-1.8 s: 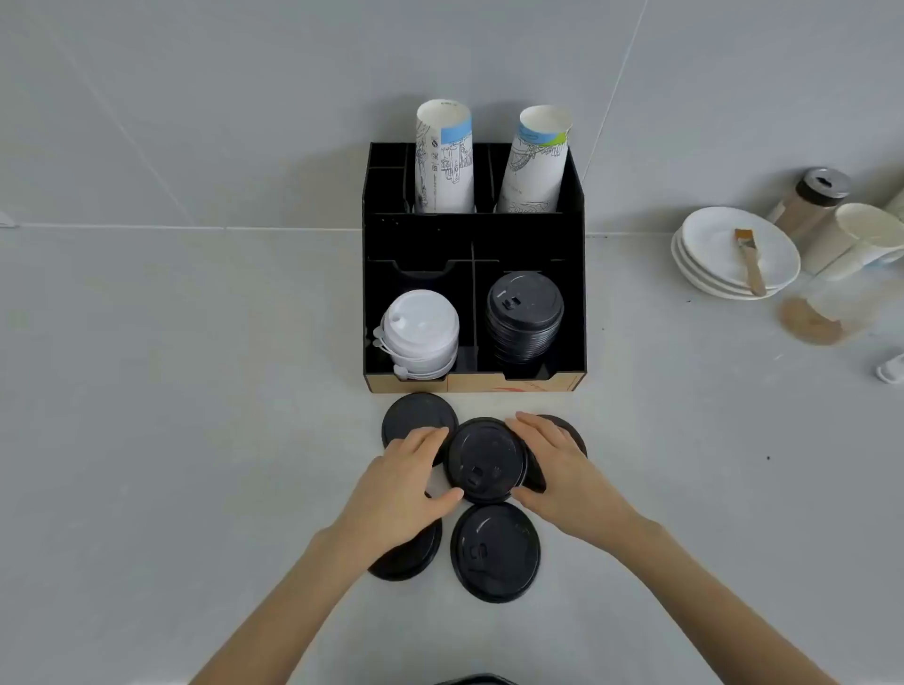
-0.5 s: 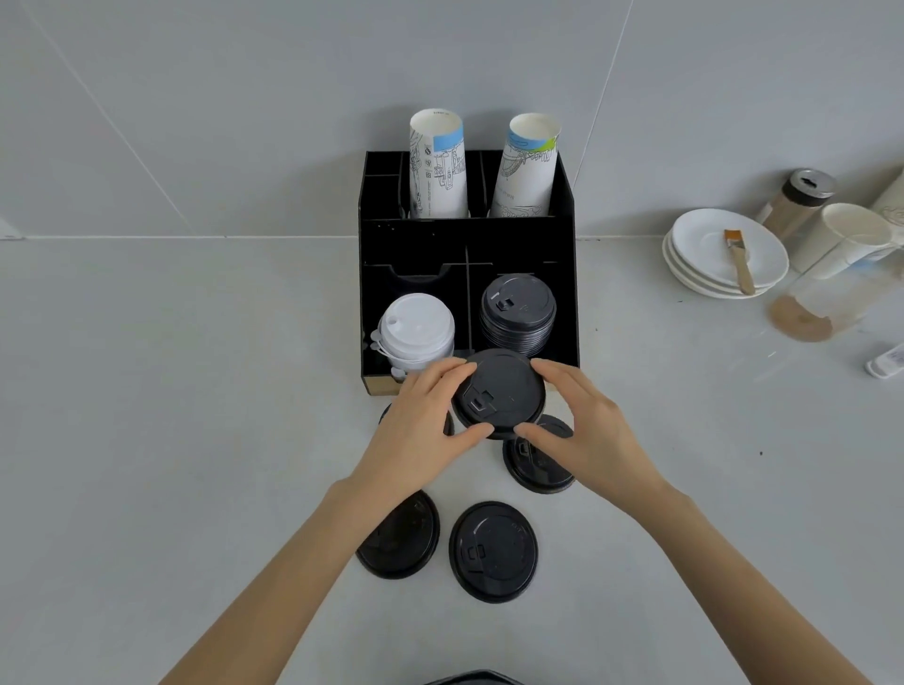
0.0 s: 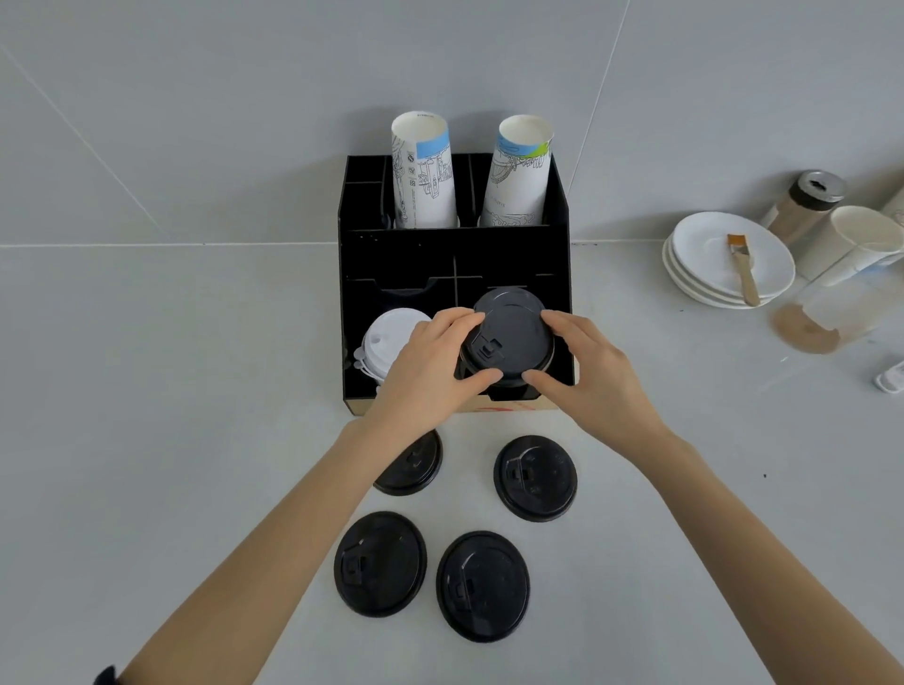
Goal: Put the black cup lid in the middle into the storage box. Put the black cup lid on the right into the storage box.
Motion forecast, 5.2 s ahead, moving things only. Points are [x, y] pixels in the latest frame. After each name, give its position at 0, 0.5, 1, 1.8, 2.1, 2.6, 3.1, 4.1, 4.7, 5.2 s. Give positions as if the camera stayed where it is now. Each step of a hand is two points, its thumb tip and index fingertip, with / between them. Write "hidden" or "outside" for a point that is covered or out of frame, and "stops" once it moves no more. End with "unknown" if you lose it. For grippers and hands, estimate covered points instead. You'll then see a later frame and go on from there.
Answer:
black cup lid: [508, 340] [513, 311] [513, 317] [514, 319] [514, 319] [514, 319] [514, 319] hidden hidden hidden
black cup lid: [535, 477] [535, 477] [535, 477] [535, 477] [535, 477] [537, 478] [527, 472] [517, 328] [511, 314] [513, 314]
left hand: [499, 366]/[485, 306] [506, 336]/[489, 288] [506, 341]/[489, 294] [506, 398]/[490, 342] [516, 462]/[503, 405] [528, 507]/[512, 441] [516, 495]/[500, 431] [510, 363]/[480, 310] [510, 340]/[475, 304] [510, 342]/[479, 303]
right hand: [528, 367]/[540, 307] [533, 333]/[538, 284] [530, 340]/[536, 292] [570, 408]/[576, 351] [565, 468]/[574, 410] [556, 511]/[569, 447] [545, 498]/[559, 438] [537, 358]/[548, 295] [528, 336]/[529, 279] [527, 339]/[531, 282]

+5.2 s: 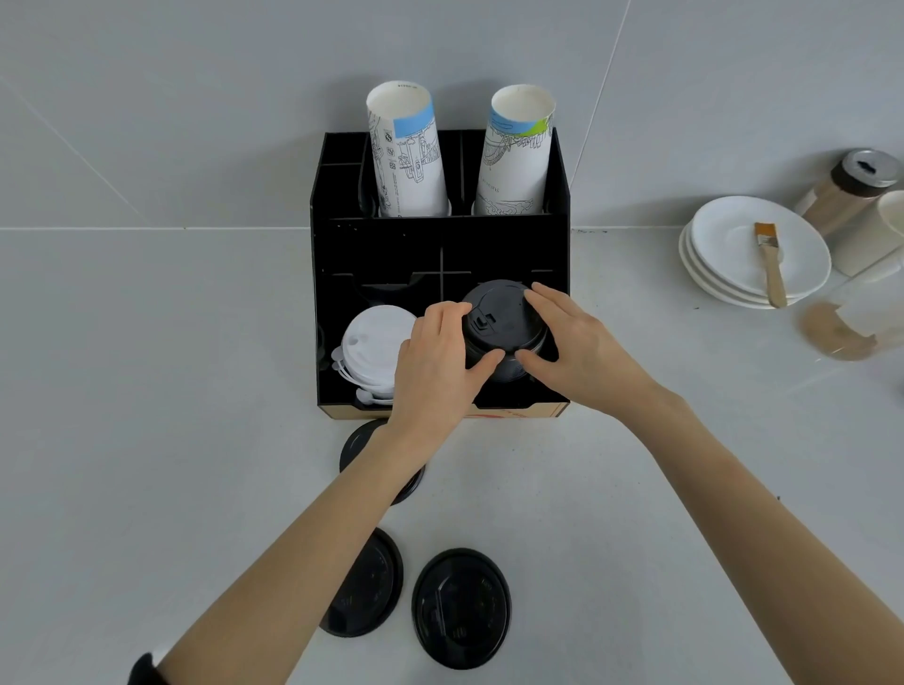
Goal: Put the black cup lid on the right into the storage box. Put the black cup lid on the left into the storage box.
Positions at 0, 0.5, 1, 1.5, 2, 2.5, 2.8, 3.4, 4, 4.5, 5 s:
black cup lid: [381, 460] [381, 460] [381, 460] [380, 463] [382, 471] [397, 469] [419, 443] [488, 335] [504, 311] stops
left hand: [498, 349]/[465, 303] [426, 391]/[399, 342] [355, 472]/[332, 427] [358, 502]/[334, 456] [380, 508]/[347, 445] [396, 510]/[371, 426] [410, 484]/[397, 389] [459, 368]/[458, 298] [492, 340]/[486, 274] [498, 344]/[487, 277] [459, 390]/[450, 321]
right hand: [517, 346]/[524, 281] [488, 377]/[481, 321] [423, 474]/[416, 421] [414, 472]/[397, 417] [406, 491]/[399, 429] [410, 501]/[417, 429] [439, 480]/[443, 404] [499, 381]/[530, 315] [508, 345]/[544, 297] [504, 349]/[542, 304] [511, 397]/[540, 341]

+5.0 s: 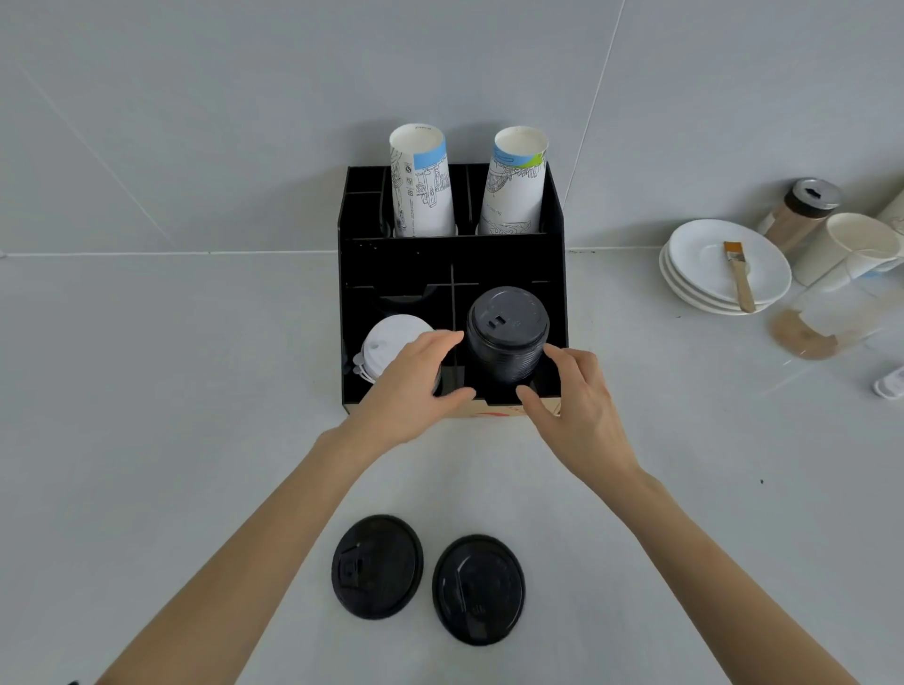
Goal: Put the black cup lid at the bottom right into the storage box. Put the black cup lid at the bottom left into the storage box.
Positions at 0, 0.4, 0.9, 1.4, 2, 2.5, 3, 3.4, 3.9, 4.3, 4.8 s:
black cup lid: [479, 589] [479, 589] [478, 586] [478, 582] [493, 493] [509, 388] [514, 313] stops
left hand: [474, 380]/[464, 321] [463, 501]/[451, 437] [476, 613]/[466, 528] [468, 607]/[461, 529] [484, 523]/[463, 453] [503, 410]/[477, 345] [510, 337]/[480, 289] [512, 333]/[479, 291] [503, 338]/[476, 293] [452, 377]/[426, 330] [390, 492]/[366, 438]
right hand: [520, 385]/[543, 337] [515, 479]/[523, 429] [497, 618]/[503, 533] [503, 612]/[503, 540] [519, 526]/[521, 463] [535, 413]/[538, 354] [537, 337]/[536, 290] [533, 331]/[532, 289] [525, 337]/[528, 291] [507, 358]/[505, 307] [437, 473]/[427, 416]

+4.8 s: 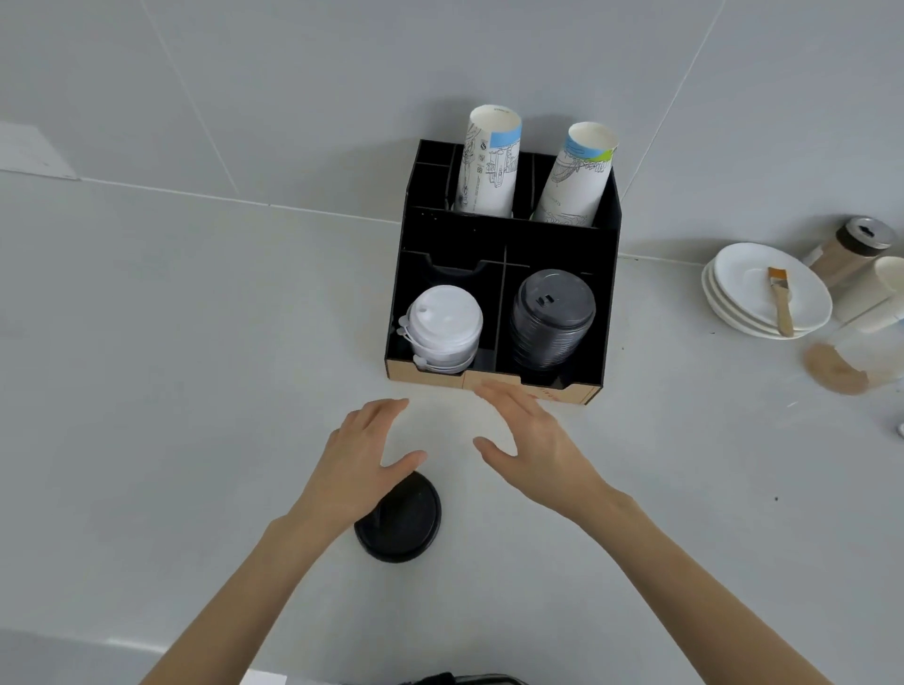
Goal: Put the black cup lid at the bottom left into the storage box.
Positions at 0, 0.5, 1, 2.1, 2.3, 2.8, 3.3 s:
black cup lid: [397, 516] [397, 513] [398, 509] [502, 397] [530, 368] [560, 302] [558, 297]
left hand: [425, 444]/[407, 391] [398, 547]/[383, 455] [396, 545]/[380, 460] [494, 424]/[480, 359] [523, 390]/[504, 329] [555, 327]/[529, 275] [553, 315]/[529, 271]
right hand: [474, 432]/[471, 378] [423, 526]/[419, 456] [424, 521]/[416, 460] [524, 424]/[533, 366] [553, 393]/[562, 334] [580, 329]/[587, 279] [573, 317]/[579, 275]

